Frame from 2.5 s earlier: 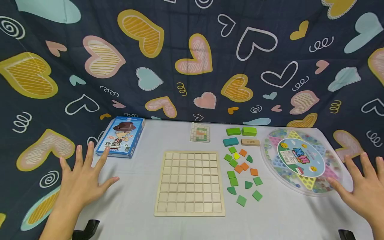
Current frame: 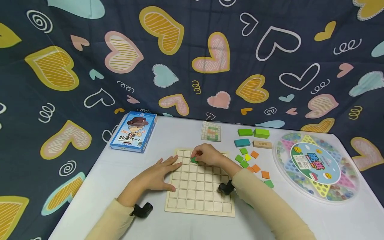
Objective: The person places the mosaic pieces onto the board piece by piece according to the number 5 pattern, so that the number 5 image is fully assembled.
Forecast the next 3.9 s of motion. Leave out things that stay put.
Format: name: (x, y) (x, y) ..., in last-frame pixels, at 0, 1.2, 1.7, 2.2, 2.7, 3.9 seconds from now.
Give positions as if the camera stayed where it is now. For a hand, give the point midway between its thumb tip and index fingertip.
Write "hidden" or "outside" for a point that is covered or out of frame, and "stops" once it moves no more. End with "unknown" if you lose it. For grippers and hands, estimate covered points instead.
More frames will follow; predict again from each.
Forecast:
orange square tile: (254, 155) hidden (240, 155) (192, 167) stops
orange square tile: (256, 169) (256, 169) (256, 169) (256, 169) (256, 169) (195, 175)
right hand: (190, 159) (248, 151) (237, 155) (191, 168) (206, 163) (193, 175)

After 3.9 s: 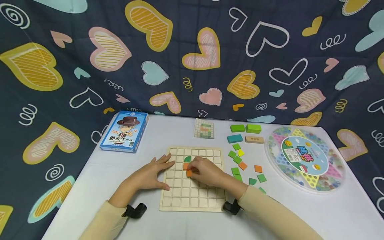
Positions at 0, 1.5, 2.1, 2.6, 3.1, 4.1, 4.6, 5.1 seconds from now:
orange square tile: (243, 166) (197, 174) stops
orange square tile: (259, 169) (259, 169) (257, 167) (257, 166) (211, 172) (203, 174) stops
lime green square tile: (232, 155) (232, 155) (232, 155) (232, 155) (232, 155) (231, 154) (223, 152) (195, 159)
right hand: (187, 173) (194, 174) (244, 166) (254, 167) (208, 172) (230, 155) (220, 153) (192, 160)

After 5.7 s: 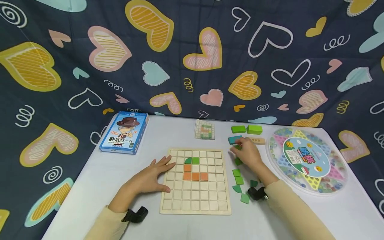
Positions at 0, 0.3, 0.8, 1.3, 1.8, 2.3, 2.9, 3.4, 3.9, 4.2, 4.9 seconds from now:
lime green square tile: (238, 147) (236, 147) (203, 160) stops
lime green square tile: (238, 161) (238, 161) (238, 161) (233, 160) (228, 158) (211, 161) stops
yellow quarter-circle tile: (242, 154) (242, 154) (242, 154) (242, 154) (242, 154) (242, 154) (243, 155) (215, 173) (212, 176) stops
right hand: (228, 147) (232, 148) (200, 160) (210, 157) (226, 158) (209, 160) (239, 156) (213, 172) (212, 171) (234, 169) (235, 172)

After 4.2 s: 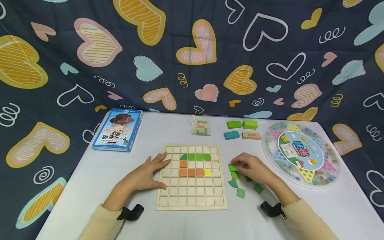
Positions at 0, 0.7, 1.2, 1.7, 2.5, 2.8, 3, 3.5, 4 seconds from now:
lime green square tile: (232, 167) (232, 168) (233, 169) (209, 171) (208, 180) stops
lime green square tile: (235, 175) (235, 175) (235, 175) (235, 175) (235, 175) (235, 175) (235, 175) (232, 177) (213, 189)
right hand: (229, 165) (230, 167) (230, 169) (209, 172) (206, 181) (222, 171) (232, 173) (229, 178) (210, 191)

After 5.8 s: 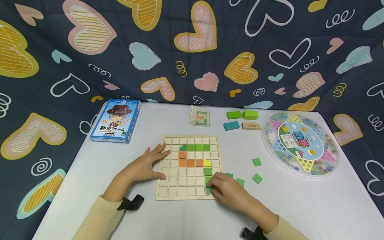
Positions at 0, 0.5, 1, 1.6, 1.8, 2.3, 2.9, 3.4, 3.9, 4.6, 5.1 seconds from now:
green square tile: (241, 182) (240, 183) (206, 191) (201, 191) stops
green square tile: (257, 179) (257, 179) (257, 179) (257, 179) (257, 179) (255, 179) (191, 191) stops
dark green quarter-circle tile: (230, 175) (230, 175) (230, 175) (230, 175) (230, 175) (230, 175) (230, 175) (229, 176) (199, 185) (182, 190) (182, 191)
right hand: (207, 189) (228, 183) (205, 191) (198, 191) (206, 187) (248, 180) (187, 192) (223, 178) (196, 187) (179, 191) unknown

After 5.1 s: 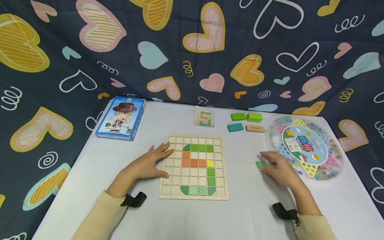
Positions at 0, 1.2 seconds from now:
green square tile: (260, 164) (184, 181)

